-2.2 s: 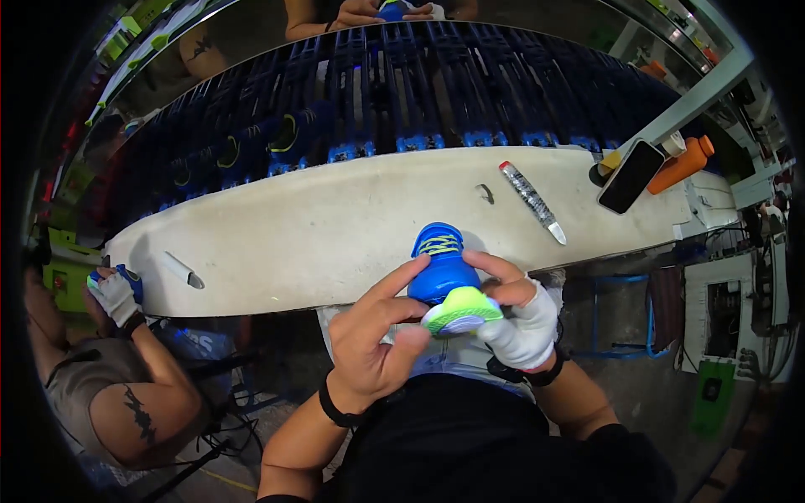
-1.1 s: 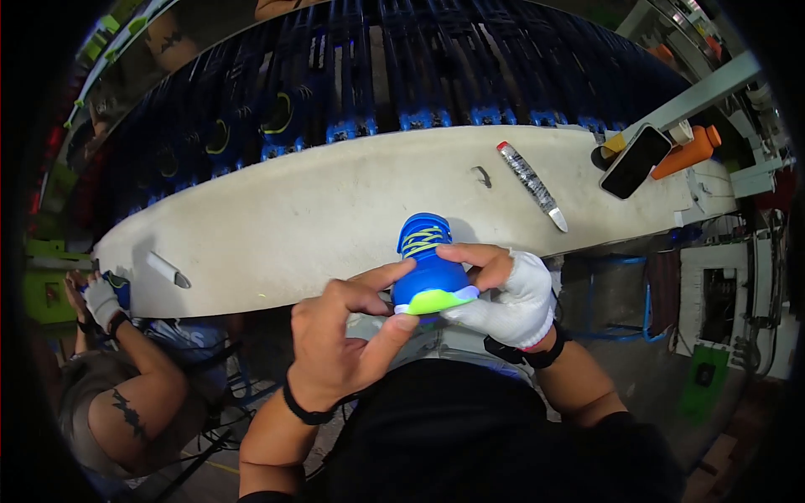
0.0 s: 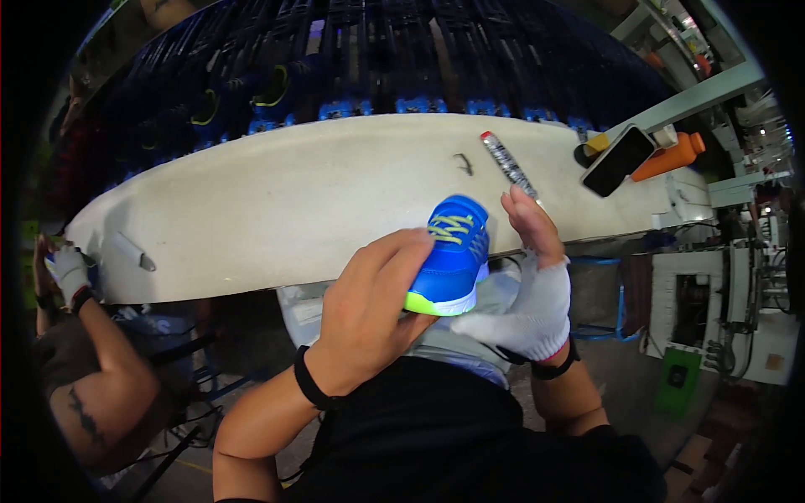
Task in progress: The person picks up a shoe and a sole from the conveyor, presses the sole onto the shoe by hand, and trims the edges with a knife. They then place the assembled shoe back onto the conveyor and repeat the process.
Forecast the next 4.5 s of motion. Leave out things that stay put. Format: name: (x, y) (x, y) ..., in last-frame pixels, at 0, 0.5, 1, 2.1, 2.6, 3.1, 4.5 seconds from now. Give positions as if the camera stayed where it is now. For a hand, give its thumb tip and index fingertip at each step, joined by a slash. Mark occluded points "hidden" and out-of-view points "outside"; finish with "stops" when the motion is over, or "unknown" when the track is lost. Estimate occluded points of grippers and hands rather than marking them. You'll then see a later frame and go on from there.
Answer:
blue shoe upper with yellow laces: (450, 249) (487, 245) (445, 260) (353, 196) (369, 178) (391, 171) (486, 179)
white and green sole: (447, 302) (504, 286) (475, 303) (407, 186) (438, 156) (422, 177) (511, 156)
left hand: (440, 299)/(437, 238) (483, 296)/(466, 262) (447, 318)/(439, 306) (396, 242)/(388, 147) (389, 215)/(361, 128) (411, 193)/(381, 123) (469, 210)/(466, 141)
right hand: (447, 318)/(492, 215) (473, 325)/(527, 227) (454, 350)/(502, 263) (379, 205)/(387, 116) (474, 99)/(458, 94) (430, 91)/(414, 86) (511, 153)/(496, 122)

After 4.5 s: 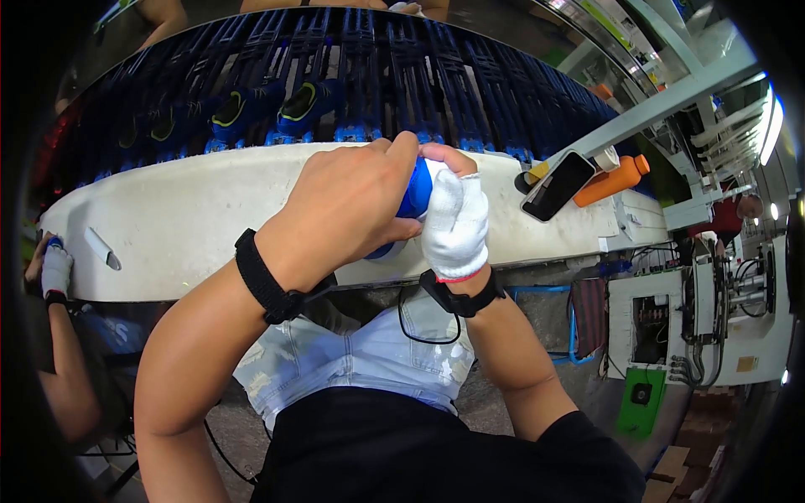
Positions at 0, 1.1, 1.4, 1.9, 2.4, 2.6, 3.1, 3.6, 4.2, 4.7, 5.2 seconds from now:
blue shoe upper with yellow laces: (410, 195) (312, 294) (312, 298) (329, 281) (442, 255) (678, 146) hidden hidden hidden hidden hidden
white and green sole: (434, 176) (311, 333) (301, 347) (338, 322) (436, 292) (642, 223) hidden hidden hidden hidden hidden
blue shoe upper with yellow laces: (307, 106) (307, 106) (307, 106) (307, 106) (335, 115) (337, 107) (273, 234) (235, 222) (293, 246) (304, 261) (306, 262)
white and green sole: hidden hidden hidden hidden outside outside outside outside (390, 188) (340, 322) (322, 316)
left hand: (402, 227)/(399, 165) (318, 344)/(288, 296) (319, 350)/(301, 302) (343, 355)/(306, 256) (333, 136)/(316, 102) (336, 119)/(321, 102) (246, 211)/(243, 214) (320, 218)/(327, 201) (306, 268)/(294, 223) (302, 317)/(279, 297) (327, 338)/(284, 317)
right hand: (437, 175)/(428, 149) (324, 317)/(330, 225) (320, 323)/(311, 246) (359, 351)/(391, 258) (420, 312)/(485, 236) (603, 268)/(676, 201) outside outside (402, 218)/(423, 199) (368, 345)/(377, 309) (339, 343)/(367, 305)

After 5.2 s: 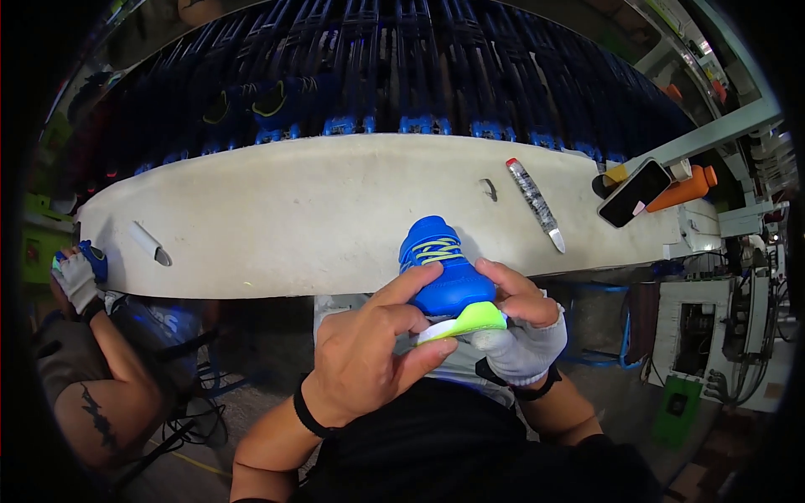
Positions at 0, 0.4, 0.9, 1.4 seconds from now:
blue shoe upper with yellow laces: (443, 268) (447, 271) (385, 277) (409, 276)
white and green sole: (463, 323) (467, 320) (386, 332) (418, 314)
left hand: (455, 341)/(416, 322) (457, 339)/(416, 320) (420, 371)/(391, 252) (428, 331)/(413, 271)
right hand: (460, 345)/(493, 309) (461, 339)/(498, 311) (376, 350)/(397, 324) (430, 324)/(443, 292)

